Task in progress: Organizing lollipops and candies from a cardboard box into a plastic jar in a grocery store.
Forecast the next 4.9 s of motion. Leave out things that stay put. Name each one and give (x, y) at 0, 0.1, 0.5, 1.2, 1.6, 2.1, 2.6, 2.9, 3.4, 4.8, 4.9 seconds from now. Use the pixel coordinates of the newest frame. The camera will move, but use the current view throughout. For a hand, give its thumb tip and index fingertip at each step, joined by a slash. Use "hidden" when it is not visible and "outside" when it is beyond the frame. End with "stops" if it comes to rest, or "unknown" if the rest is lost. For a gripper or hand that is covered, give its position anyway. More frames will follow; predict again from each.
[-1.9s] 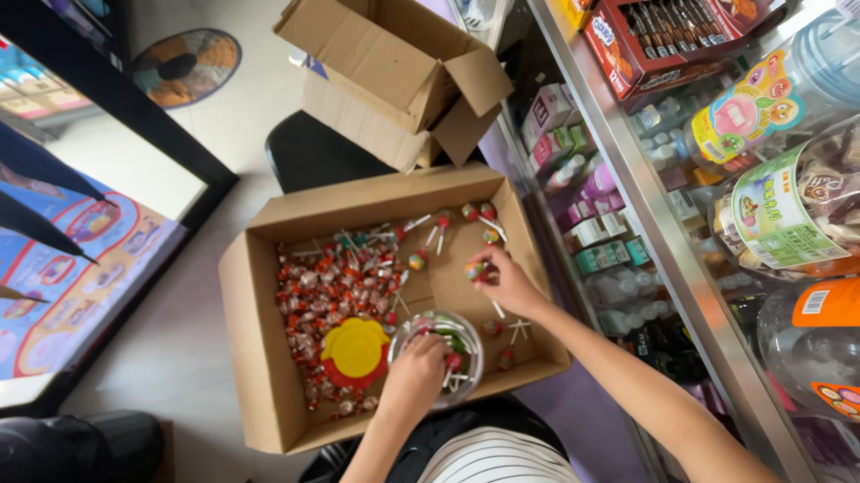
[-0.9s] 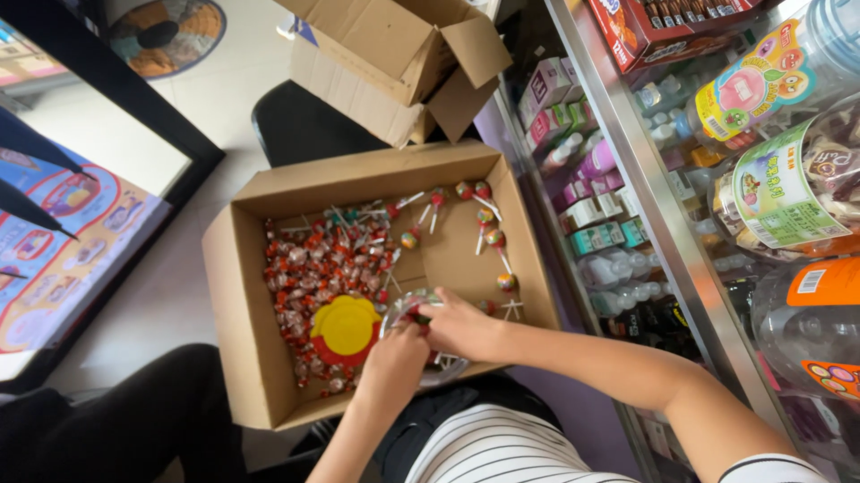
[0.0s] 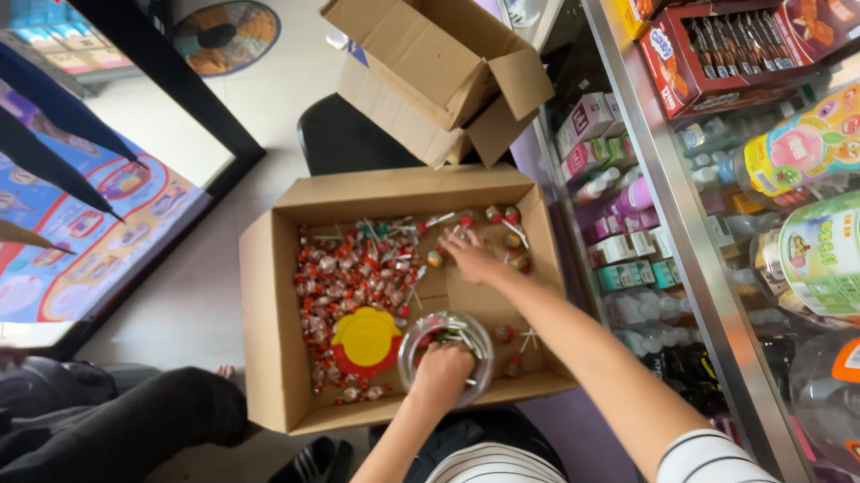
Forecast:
red and multicolored lollipop: (435, 258) (435, 258) (435, 258) (450, 257) (459, 340) hidden hidden hidden hidden hidden hidden
red and multicolored lollipop: (468, 219) (468, 219) (468, 219) (468, 219) (468, 219) (468, 219) (468, 219) (468, 219) (487, 235) hidden hidden
left hand: (458, 368)/(461, 367) (453, 369)/(456, 372) (458, 373)/(456, 378) (452, 367)/(456, 367) (447, 372)/(438, 363) (447, 367)/(442, 347) (451, 361)/(444, 339) (463, 375)/(444, 333) (455, 351)/(460, 341) (412, 372)/(408, 361) (412, 372)/(407, 362)
right hand: (463, 268)/(441, 238) (467, 271)/(439, 243) (459, 284)/(464, 275) (484, 262)/(487, 260) (472, 339)/(461, 336) (448, 349)/(450, 347) (446, 331)/(436, 327) (478, 258)/(473, 245) (492, 257)/(491, 254) (435, 362)/(439, 363) (428, 357)/(427, 354)

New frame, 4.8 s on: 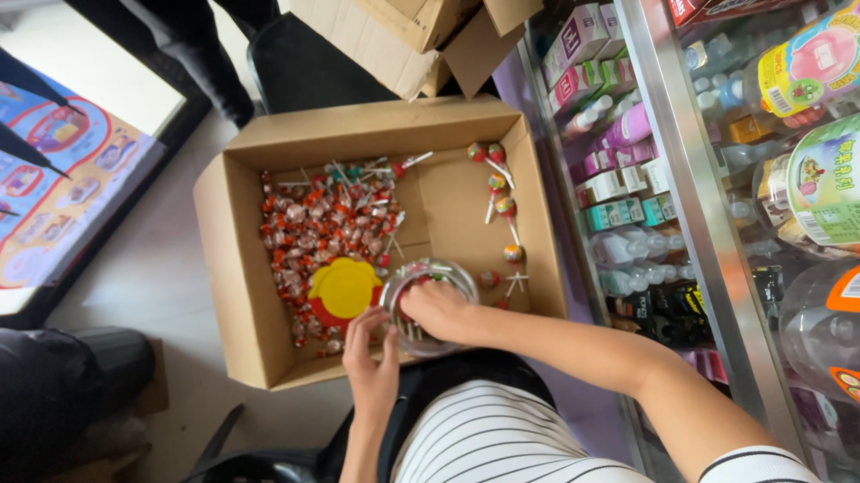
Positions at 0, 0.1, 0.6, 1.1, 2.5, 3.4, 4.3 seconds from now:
red and multicolored lollipop: (398, 169) (398, 169) (398, 169) (398, 169) (412, 199) (444, 298) hidden
left hand: (391, 328)/(387, 317) (391, 328)/(385, 318) (390, 329)/(384, 317) (393, 331)/(378, 312) (444, 310)/(450, 291) (421, 309)/(416, 284) (427, 316)/(426, 307)
right hand: (417, 314)/(421, 315) (409, 309)/(408, 306) (390, 319)/(390, 314) (399, 214)/(389, 210) (441, 227)/(442, 219) (477, 262)/(468, 261) (432, 297)/(434, 290)

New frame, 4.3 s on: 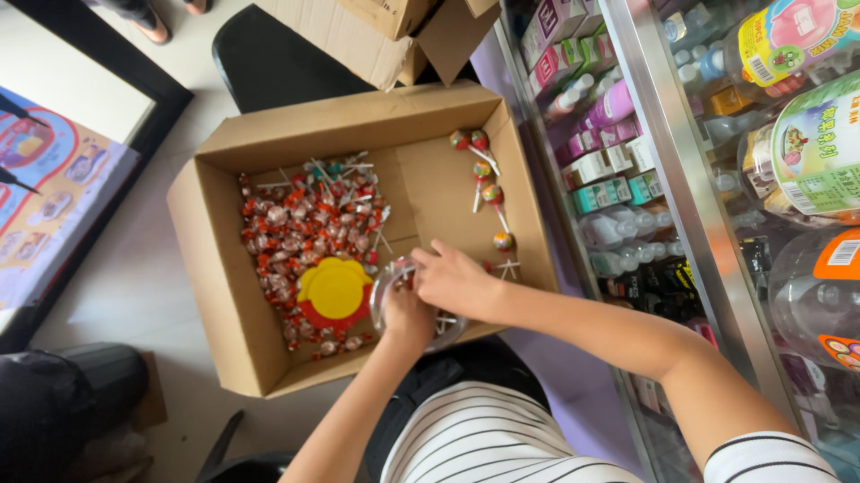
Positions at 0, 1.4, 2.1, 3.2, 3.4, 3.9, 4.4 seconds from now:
red and multicolored lollipop: (482, 172) (445, 186) (433, 286) hidden hidden hidden hidden
left hand: (427, 310)/(426, 301) (424, 312)/(435, 284) (433, 319)/(429, 319) (434, 311)/(433, 308) (433, 316)/(430, 314) (438, 327)/(438, 326) (443, 319)/(443, 317)
right hand: (432, 290)/(433, 283) (447, 199)/(441, 189) (446, 305)/(449, 300) (445, 343)/(438, 343) (437, 340)/(434, 339) (450, 231)/(442, 231) (500, 251)/(490, 237)

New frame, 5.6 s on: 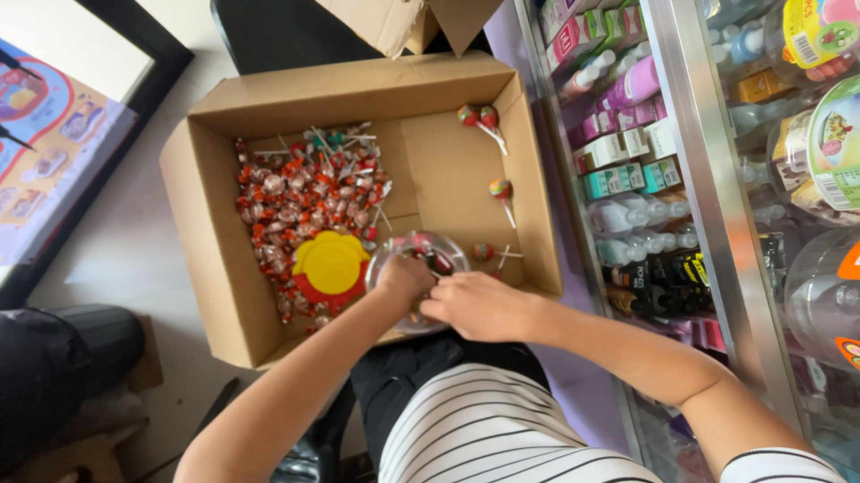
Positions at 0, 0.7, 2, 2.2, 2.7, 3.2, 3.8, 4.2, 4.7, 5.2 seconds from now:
red and multicolored lollipop: (484, 251) (484, 251) (484, 251) (484, 251) (484, 251) (484, 251) (478, 227) (468, 210) (410, 263) (409, 259)
left hand: (424, 291)/(419, 290) (435, 268)/(430, 274) (416, 288)/(421, 279) (399, 315)/(437, 284) (418, 295)/(417, 298) (428, 312)/(422, 301) (427, 308)/(423, 303) (431, 304)/(433, 293) (427, 306)/(420, 296) (422, 290)/(427, 286)
right hand: (450, 316)/(433, 314) (431, 314)/(427, 314) (425, 321)/(402, 323) (415, 320)/(407, 322) (460, 252)/(431, 244) (492, 218)/(484, 211) (478, 242)/(475, 221) (476, 224)/(478, 194) (436, 297)/(443, 299) (432, 280)/(440, 283)

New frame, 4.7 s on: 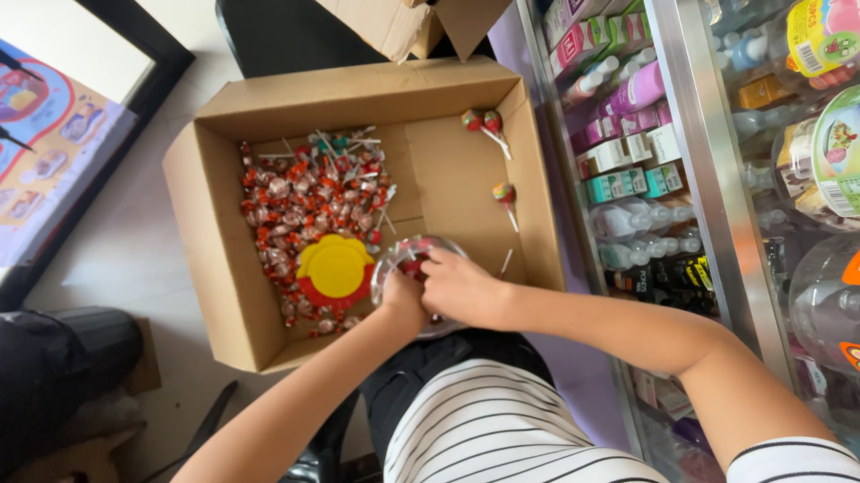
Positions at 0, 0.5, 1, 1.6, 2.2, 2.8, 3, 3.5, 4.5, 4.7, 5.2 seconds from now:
red and multicolored lollipop: (472, 119) (472, 119) (472, 119) (471, 138) (431, 271) hidden hidden hidden hidden hidden hidden
red and multicolored lollipop: (495, 288) (495, 288) (495, 288) (495, 288) (495, 288) (495, 288) (495, 288) (495, 288) (497, 249) (460, 249) (417, 276)
left hand: (430, 311)/(422, 301) (425, 296)/(430, 291) (436, 301)/(439, 281) (435, 306)/(439, 296) (432, 312)/(430, 308) (424, 303)/(429, 298) (425, 316)/(432, 302) (431, 296)/(431, 296) (419, 295)/(416, 260) (432, 297)/(425, 270) (449, 266)/(415, 249)
right hand: (440, 304)/(447, 306) (436, 287)/(444, 289) (476, 161)/(473, 147) (483, 149)/(476, 147) (446, 283)/(448, 276) (448, 297)/(450, 298) (438, 315)/(442, 314) (443, 273)/(446, 274) (497, 249)/(512, 246) (486, 247)/(476, 241) (438, 265)/(429, 259)

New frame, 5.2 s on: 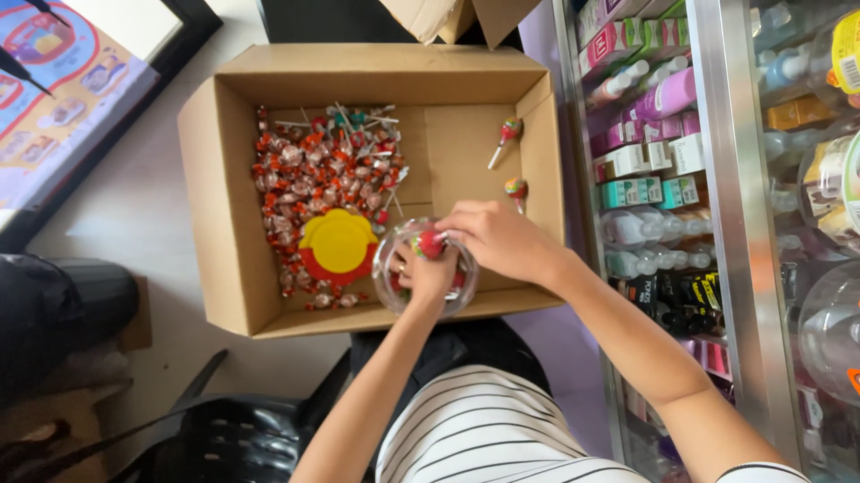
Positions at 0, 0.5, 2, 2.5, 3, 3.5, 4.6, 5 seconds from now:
red and multicolored lollipop: (429, 244) (406, 254) hidden hidden hidden hidden hidden hidden
red and multicolored lollipop: (516, 189) (516, 189) hidden (503, 186) (426, 269) hidden hidden hidden
red and multicolored lollipop: (511, 130) (511, 130) (511, 130) (511, 130) (511, 130) (511, 130) (480, 153) (422, 271)
left hand: (458, 248)/(426, 227) (472, 289)/(465, 255) (460, 276)/(436, 241) (446, 253)/(438, 259) (400, 248)/(404, 237) (394, 255)/(398, 237) (365, 252)/(365, 243) (367, 276)/(347, 217)
right hand: (451, 236)/(442, 230) (431, 270)/(423, 258) (505, 185)/(494, 165) (508, 197)/(500, 180) (442, 275)/(442, 273) (415, 280)/(417, 282) (492, 139)/(498, 132) (428, 282)/(428, 281)

